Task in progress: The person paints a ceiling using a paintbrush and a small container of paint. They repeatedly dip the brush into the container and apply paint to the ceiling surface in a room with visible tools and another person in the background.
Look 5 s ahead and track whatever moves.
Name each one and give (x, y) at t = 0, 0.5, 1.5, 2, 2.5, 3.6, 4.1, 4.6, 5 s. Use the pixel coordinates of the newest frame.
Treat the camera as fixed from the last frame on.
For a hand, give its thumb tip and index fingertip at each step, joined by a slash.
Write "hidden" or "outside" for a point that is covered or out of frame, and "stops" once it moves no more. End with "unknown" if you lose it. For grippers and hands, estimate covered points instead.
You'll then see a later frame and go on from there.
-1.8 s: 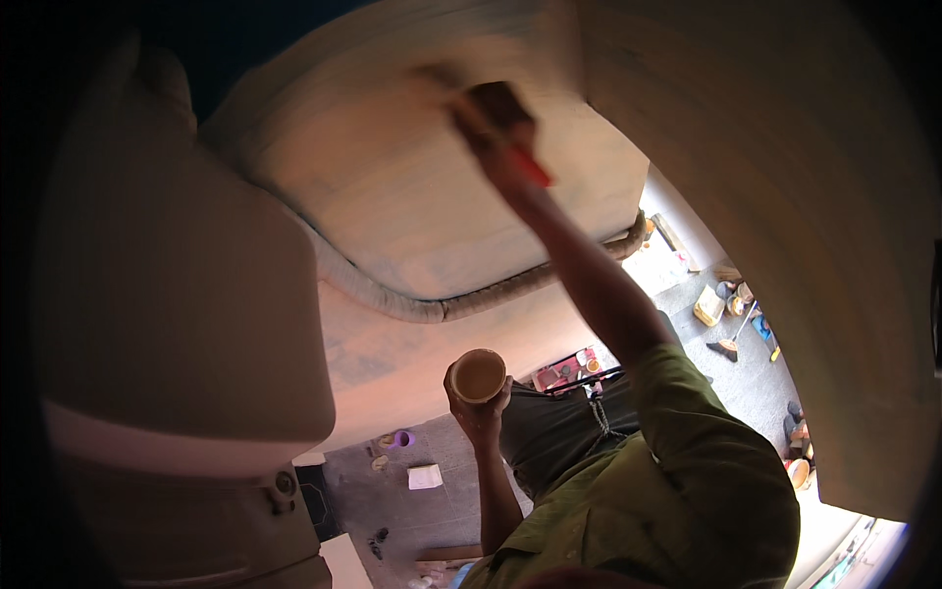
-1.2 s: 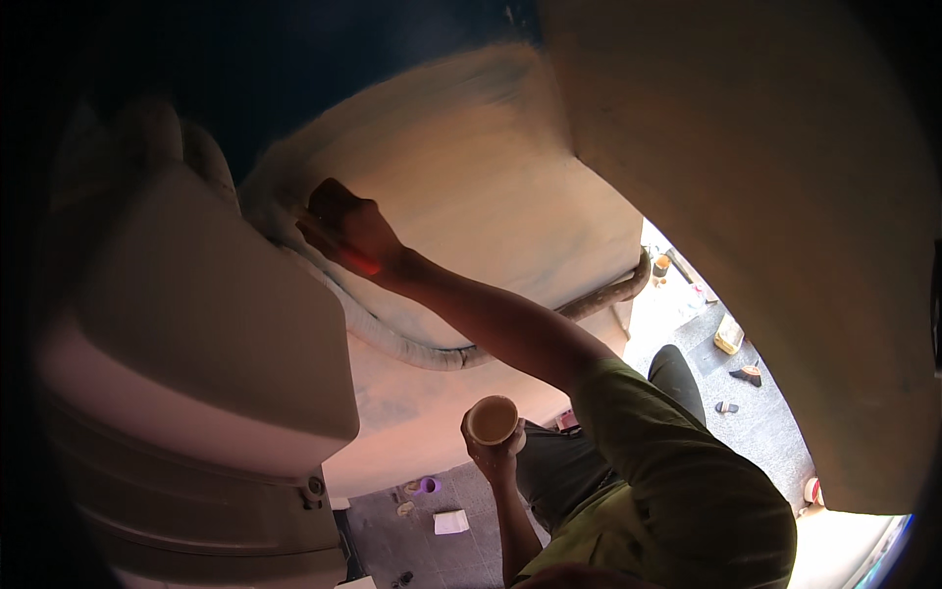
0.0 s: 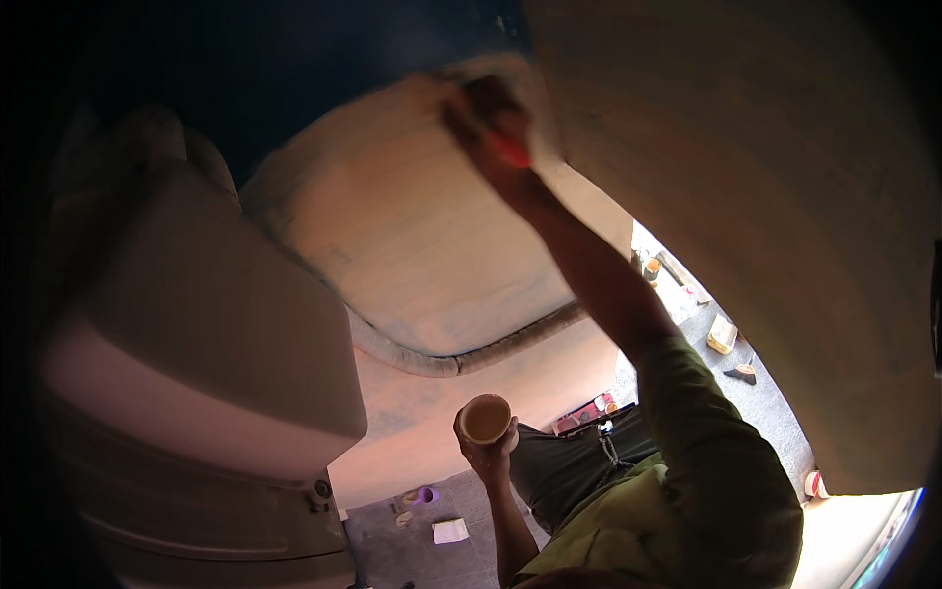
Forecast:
paintbrush with red-tipped wooden handle: (486, 121) (303, 190) (400, 185) (339, 235) (448, 171) (461, 195) (488, 125) (477, 91) (466, 59)
small paint cup: (486, 421) (494, 413) (493, 417) (493, 418) (502, 411) (507, 408) (515, 404) (515, 401) (523, 400)
left hand: (516, 419)/(471, 408) (522, 417)/(479, 403) (523, 420)/(481, 401) (525, 421)/(482, 403) (530, 416)/(488, 396) (534, 415)/(494, 393) (543, 410)/(502, 386) (543, 407)/(503, 386) (551, 407)/(514, 384)
right hand: (438, 116)/(447, 100) (295, 188)/(305, 173) (390, 169)/(392, 149) (347, 204)/(342, 196) (451, 157)/(450, 134) (467, 205)/(459, 188) (498, 140)/(499, 123) (451, 24)/outside (467, 48)/(440, 32)

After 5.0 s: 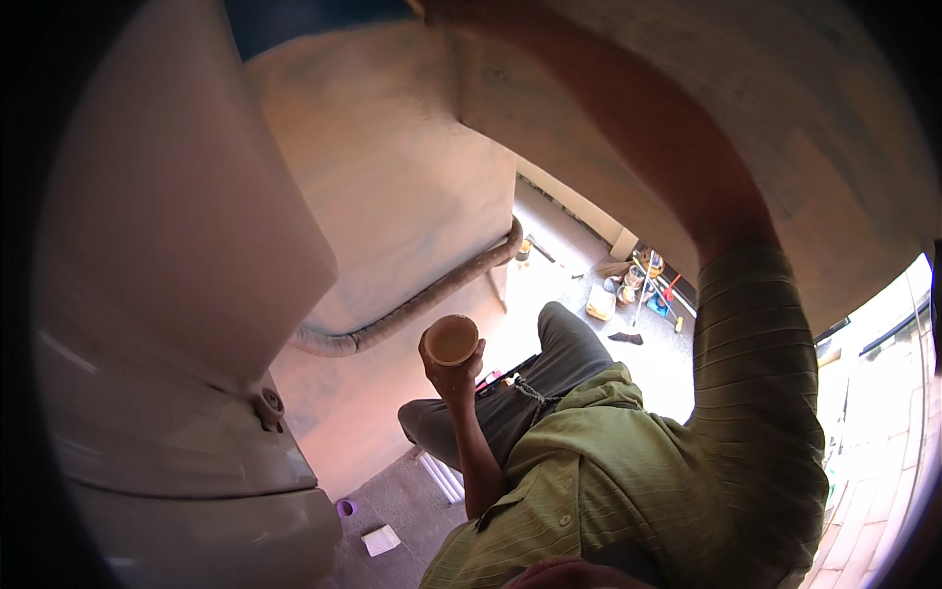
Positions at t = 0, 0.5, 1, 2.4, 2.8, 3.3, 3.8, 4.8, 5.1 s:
paintbrush with red-tipped wooden handle: (419, 7) (414, 30) (422, 34) (451, 70) (442, 18) (429, 164) (435, 149) (439, 13) (454, 91)
small paint cup: (450, 342) (440, 345) (442, 344) (443, 346) (445, 348) (431, 354) (432, 354) (435, 352) (445, 346)
left hand: (481, 342)/(437, 327) (471, 346)/(427, 333) (462, 347)/(416, 337) (473, 346)/(427, 334) (473, 348)/(426, 338) (465, 351)/(417, 341) (473, 349)/(424, 336) (468, 349)/(418, 339) (476, 347)/(428, 335)
right hand: outside (425, 24)/(379, 2) (429, 32)/(426, 32) (463, 54)/(467, 52) (443, 19)/(446, 14) (431, 151)/(430, 151) (450, 126)/(456, 122) (462, 17)/(462, 13) (465, 88)/(467, 85)

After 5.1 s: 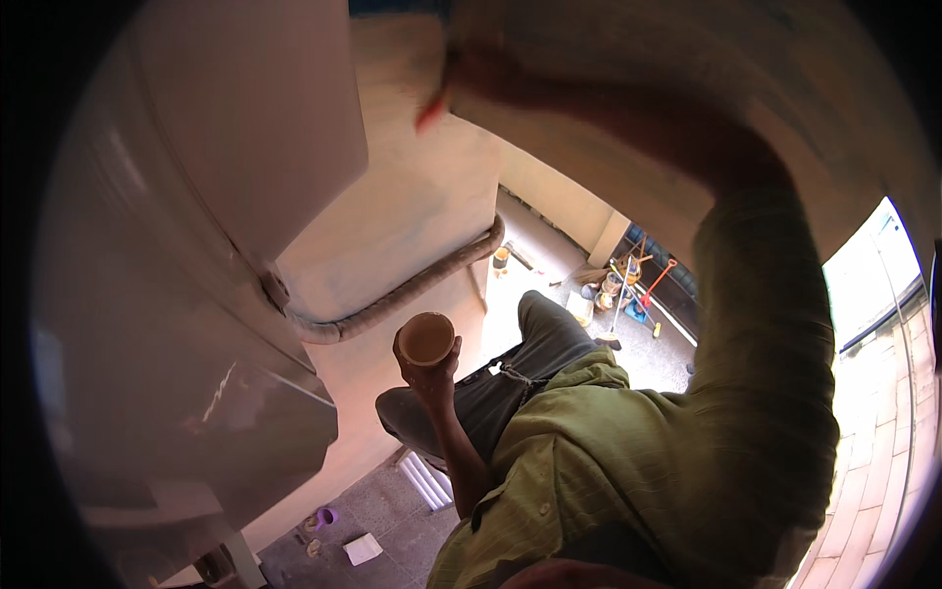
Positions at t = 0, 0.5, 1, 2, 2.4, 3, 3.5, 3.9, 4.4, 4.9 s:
paintbrush with red-tipped wooden handle: (446, 85) (455, 96) (467, 112) (685, 287) (596, 257) (607, 257) (613, 241) (611, 285) (717, 315) (482, 175)
small paint cup: (427, 340) (420, 346) (419, 338) (447, 318) (458, 322) (456, 326) (436, 322) (434, 332) (425, 322) (437, 332)
left hand: (459, 342)/(410, 329) (451, 345)/(401, 332) (451, 341)/(402, 324) (476, 328)/(433, 298) (487, 334)/(449, 301) (483, 336)/(443, 307) (470, 334)/(431, 305) (462, 340)/(424, 312) (467, 335)/(427, 304) (469, 343)/(425, 311)
right hand: (457, 83)/(458, 80) outside (501, 126)/(493, 116) (673, 248)/(670, 216) (604, 252)/(600, 225) (616, 244)/(605, 218) (607, 219)/(615, 174) (597, 239)/(615, 207) (715, 275)/(742, 257) (478, 161)/(471, 123)

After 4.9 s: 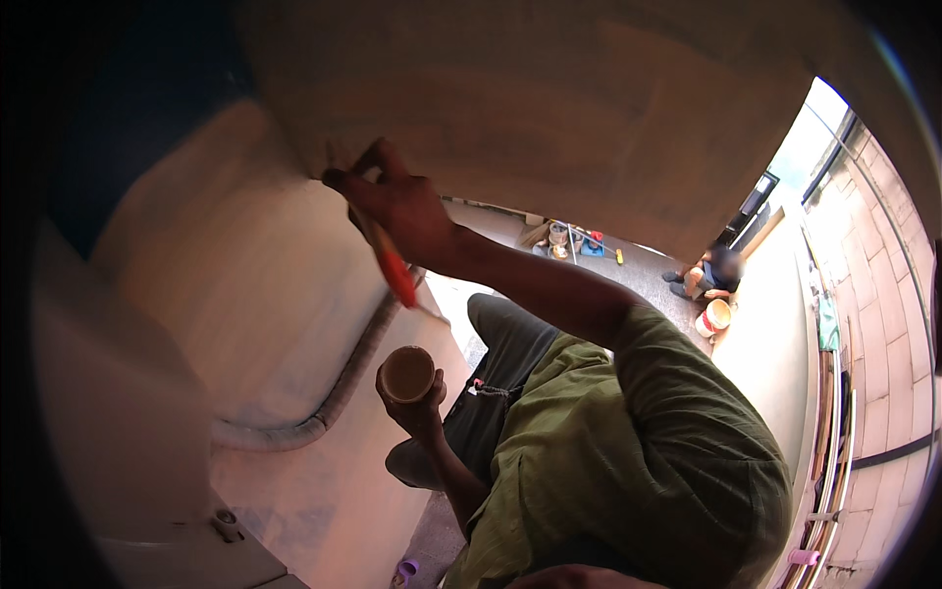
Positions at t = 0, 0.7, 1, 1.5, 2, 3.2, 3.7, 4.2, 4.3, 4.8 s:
paintbrush with red-tipped wooden handle: (368, 224) (659, 279) (570, 314) (513, 263) (508, 316) (537, 320) (476, 281) (433, 228) (409, 213) (359, 195)
right hand: (358, 211)/(332, 180) (630, 226)/(639, 203) (538, 267)/(534, 239) (493, 227)/(480, 191) (485, 279)/(476, 251) (489, 345)/(508, 297) (428, 286)/(421, 266) (385, 226)/(388, 214) (369, 215)/(369, 202) (358, 187)/(351, 177)

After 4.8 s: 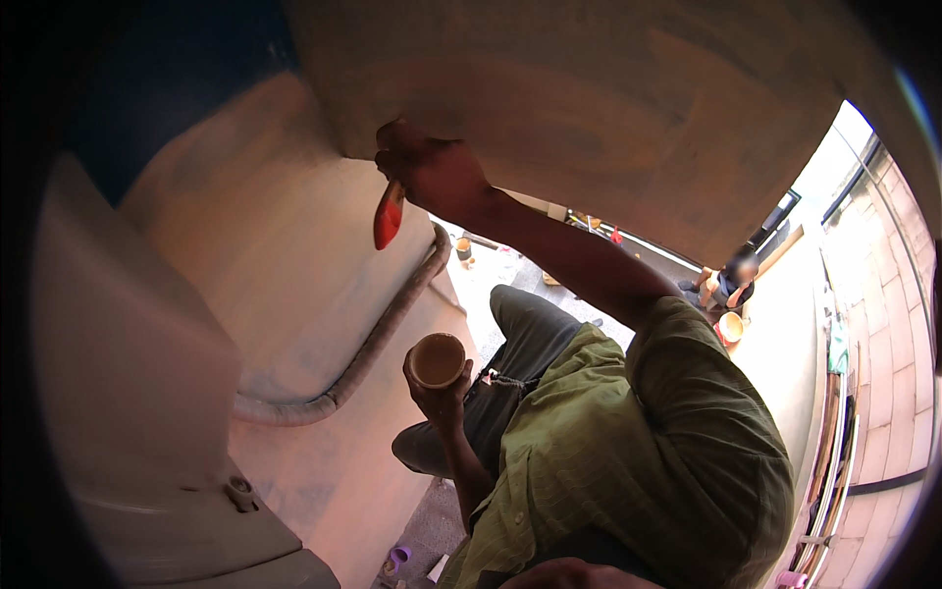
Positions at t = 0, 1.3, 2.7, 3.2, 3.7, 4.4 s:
paintbrush with red-tipped wooden handle: (395, 184) (657, 292) (491, 320) (584, 302) (413, 265) (630, 342)
small paint cup: (437, 362) (451, 353) (439, 358) (435, 350) (451, 354) (444, 340)
left hand: (471, 363)/(420, 346) (480, 363)/(438, 337) (468, 366)/(425, 341) (472, 358)/(431, 330) (478, 363)/(438, 334) (482, 353)/(443, 319)
right hand: (393, 176)/(387, 166) (620, 242)/(630, 242) (459, 295)/(458, 288) (567, 273)/(570, 267) (405, 252)/(406, 245) (600, 304)/(611, 305)

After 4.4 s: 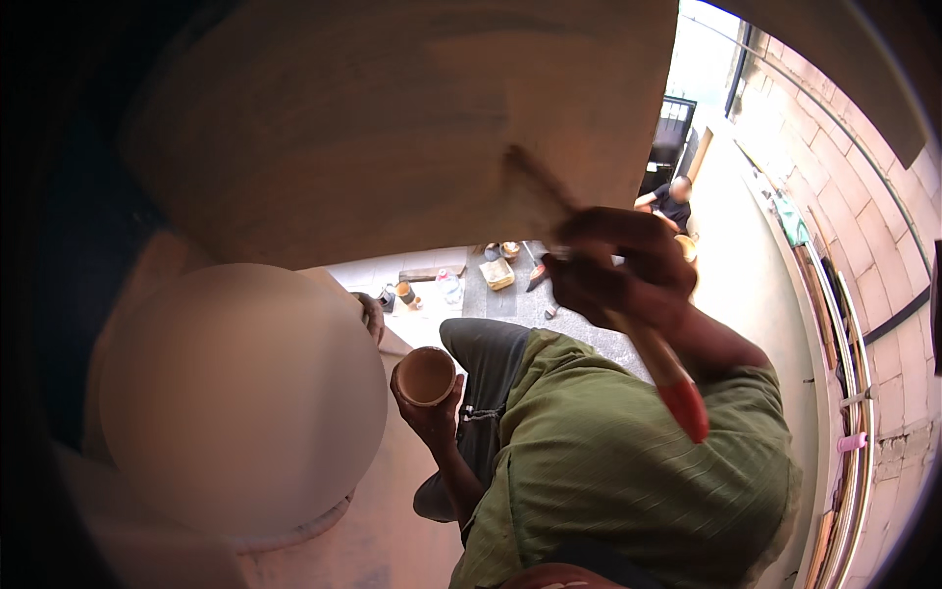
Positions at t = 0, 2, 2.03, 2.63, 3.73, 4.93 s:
paintbrush with red-tipped wooden handle: (611, 292) (396, 363) (394, 356) (406, 359) (421, 367) (445, 352)
small paint cup: (425, 377) (425, 432) (422, 432) (426, 445) (437, 414) (434, 410)
left hand: (469, 375)/(416, 357) (456, 407)/(399, 429) (454, 412)/(397, 435) (453, 422)/(400, 445) (467, 393)/(404, 411) (464, 389)/(405, 408)
right hand: (561, 266)/(573, 261) (409, 402)/(386, 364) (404, 402)/(381, 363) (395, 361)/(408, 359) (432, 390)/(423, 376) (439, 378)/(429, 364)

